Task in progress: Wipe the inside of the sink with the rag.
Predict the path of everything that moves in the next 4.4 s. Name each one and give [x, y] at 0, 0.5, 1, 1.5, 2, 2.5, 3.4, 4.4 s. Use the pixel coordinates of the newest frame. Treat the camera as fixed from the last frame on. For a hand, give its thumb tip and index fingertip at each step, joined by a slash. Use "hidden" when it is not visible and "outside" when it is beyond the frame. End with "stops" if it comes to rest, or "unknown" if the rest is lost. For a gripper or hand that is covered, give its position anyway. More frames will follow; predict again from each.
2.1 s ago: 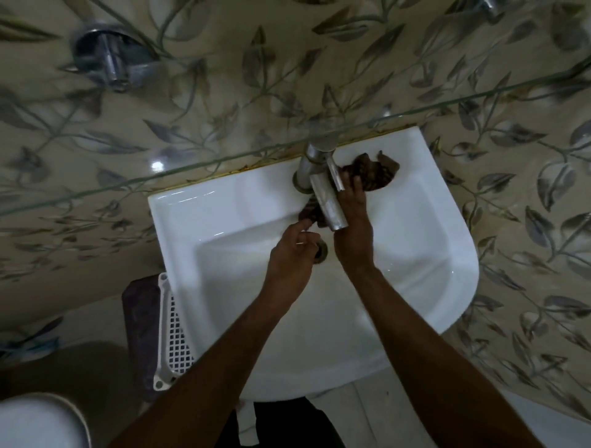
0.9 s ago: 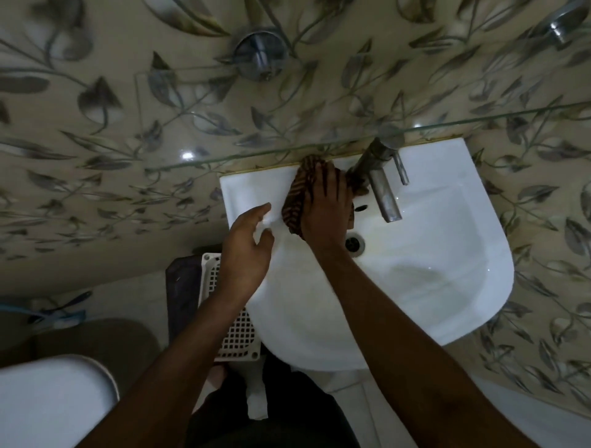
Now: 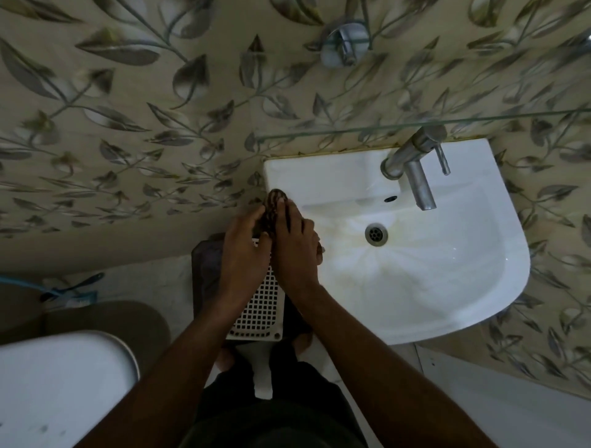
dark brown patterned rag: [279, 211] [283, 177] [373, 156] [426, 113] [434, 109] [405, 161] [411, 198] [432, 170]
left hand: [264, 233]/[263, 207] [284, 216]/[290, 191] [328, 208]/[332, 187] [336, 208]/[332, 177] [354, 207]/[356, 177] [355, 207]/[357, 177] [369, 216]/[372, 186] [365, 222]/[369, 194]
right hand: [274, 233]/[286, 202] [282, 198]/[288, 171] [369, 164]/[368, 156] [444, 140]/[437, 133] [436, 132]/[436, 117] [409, 179]/[400, 164] [424, 183]/[412, 177] [423, 178]/[426, 159]

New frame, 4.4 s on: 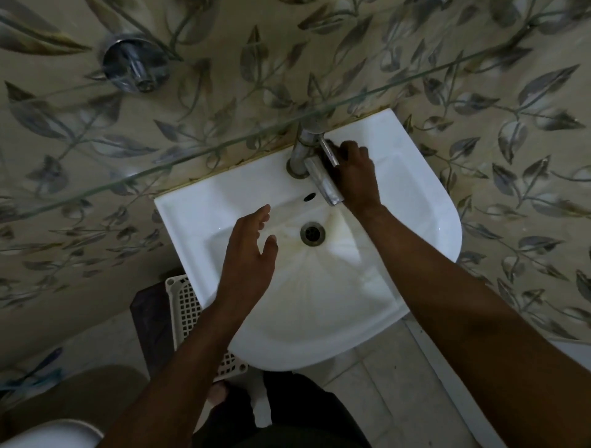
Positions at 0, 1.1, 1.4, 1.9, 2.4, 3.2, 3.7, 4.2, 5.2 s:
dark brown patterned rag: [340, 157] [226, 244] [243, 276] [271, 300] [323, 296] [323, 294] [386, 260] [387, 264] [397, 235]
left hand: [272, 237]/[268, 207] [202, 257]/[212, 241] [216, 273]/[228, 259] [248, 293]/[259, 284] [277, 294]/[286, 285] [306, 290]/[311, 287] [343, 288]/[351, 285] [366, 274]/[372, 264] [383, 250]/[379, 229]
right hand: [334, 167]/[331, 147] [225, 252]/[223, 269] [240, 267]/[251, 285] [257, 299]/[263, 274] [326, 300]/[317, 281] [320, 300]/[322, 278] [389, 270]/[382, 249] [397, 258]/[380, 250] [397, 239]/[380, 236]

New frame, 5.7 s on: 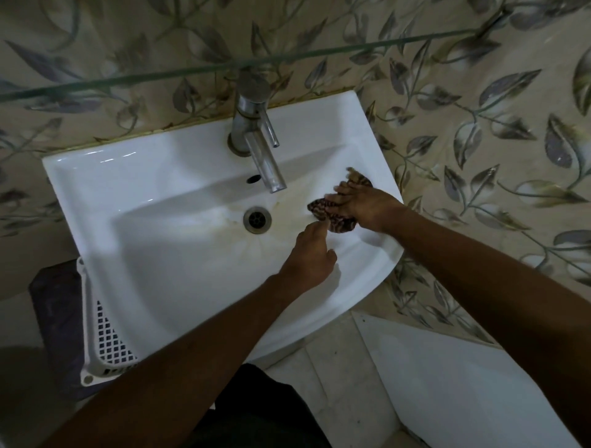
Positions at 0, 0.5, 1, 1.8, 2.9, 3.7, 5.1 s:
dark brown patterned rag: [336, 209] [335, 184] [311, 195] [244, 221] [178, 230] [255, 210] [208, 302]
left hand: [332, 250]/[324, 219] [319, 256]/[311, 227] [278, 252]/[270, 224] [247, 256]/[241, 229] [181, 254]/[190, 231] [172, 253]/[177, 228] [193, 260]/[203, 241]
right hand: [352, 212]/[324, 202] [352, 190]/[334, 177] [319, 198]/[318, 182] [251, 241]/[249, 229] [188, 267]/[182, 246] [260, 222]/[266, 209] [195, 297]/[192, 298]

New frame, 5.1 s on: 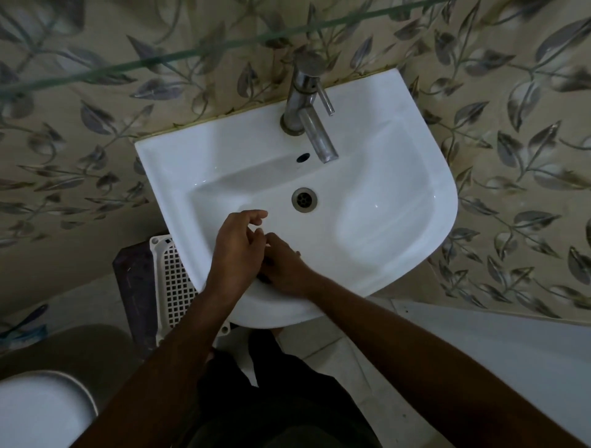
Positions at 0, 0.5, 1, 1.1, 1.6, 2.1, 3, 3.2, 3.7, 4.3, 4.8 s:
dark brown patterned rag: [266, 270] [349, 178] [280, 208] [299, 215] [371, 157] [297, 190] [353, 147] [298, 183] [229, 194] [205, 203] [247, 199]
left hand: [255, 227]/[263, 211] [264, 225]/[270, 209] [276, 213]/[282, 197] [285, 214]/[290, 198] [304, 213]/[305, 196] [285, 206]/[288, 189] [269, 203]/[274, 184] [271, 203]/[275, 183] [215, 201]/[222, 185] [166, 204]/[174, 193] [215, 216]/[226, 205]
right hand: [255, 265]/[252, 266] [358, 197]/[360, 181] [290, 225]/[276, 212] [310, 220]/[295, 209] [382, 171]/[378, 160] [309, 187]/[298, 180] [356, 140]/[353, 143] [300, 173]/[304, 169] [224, 189]/[233, 187] [206, 183]/[203, 191] [237, 210]/[239, 201]

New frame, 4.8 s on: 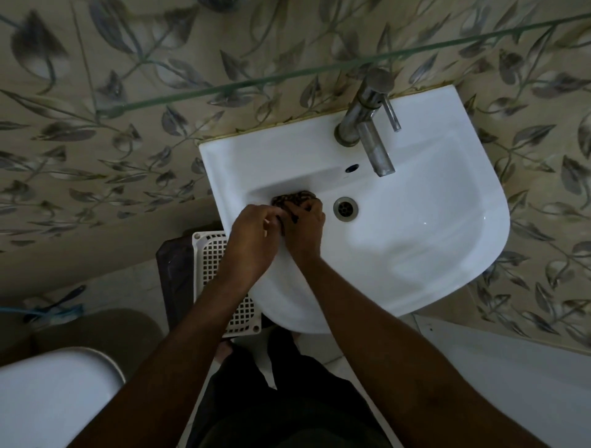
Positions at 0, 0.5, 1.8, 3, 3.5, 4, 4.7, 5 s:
dark brown patterned rag: [293, 204] [307, 208] [221, 156] [270, 302] [313, 308] [386, 298] [459, 244] [463, 204]
left hand: [268, 219]/[279, 209] [267, 222]/[279, 207] [194, 210]/[203, 200] [248, 241]/[261, 239] [312, 268]/[324, 260] [383, 282]/[387, 284] [407, 260]/[415, 246] [397, 244]/[406, 231]
right hand: [283, 214]/[285, 205] [302, 213]/[322, 196] [247, 173]/[231, 137] [283, 317]/[275, 278] [320, 324]/[318, 287] [386, 303]/[380, 289] [464, 261]/[481, 236] [471, 224]/[473, 193]

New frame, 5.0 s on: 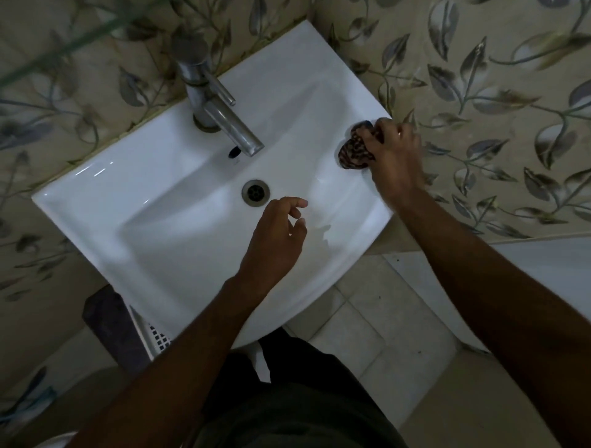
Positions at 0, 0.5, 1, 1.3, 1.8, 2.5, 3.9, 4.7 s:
dark brown patterned rag: [360, 148] [299, 162] [258, 187] [241, 177] [213, 184] [139, 241] [210, 265] [117, 387]
left hand: [301, 219]/[305, 202] [244, 242]/[245, 224] [195, 235]/[202, 220] [190, 236]/[196, 220] [178, 237]/[180, 216] [110, 271]/[109, 251] [131, 318]/[138, 300] [71, 405]/[72, 387]
right hand: [374, 164]/[365, 132] [306, 183]/[308, 153] [264, 176]/[260, 180] [245, 176]/[248, 183] [206, 181]/[210, 176] [130, 234]/[133, 224] [205, 273]/[213, 257] [129, 389]/[116, 368]

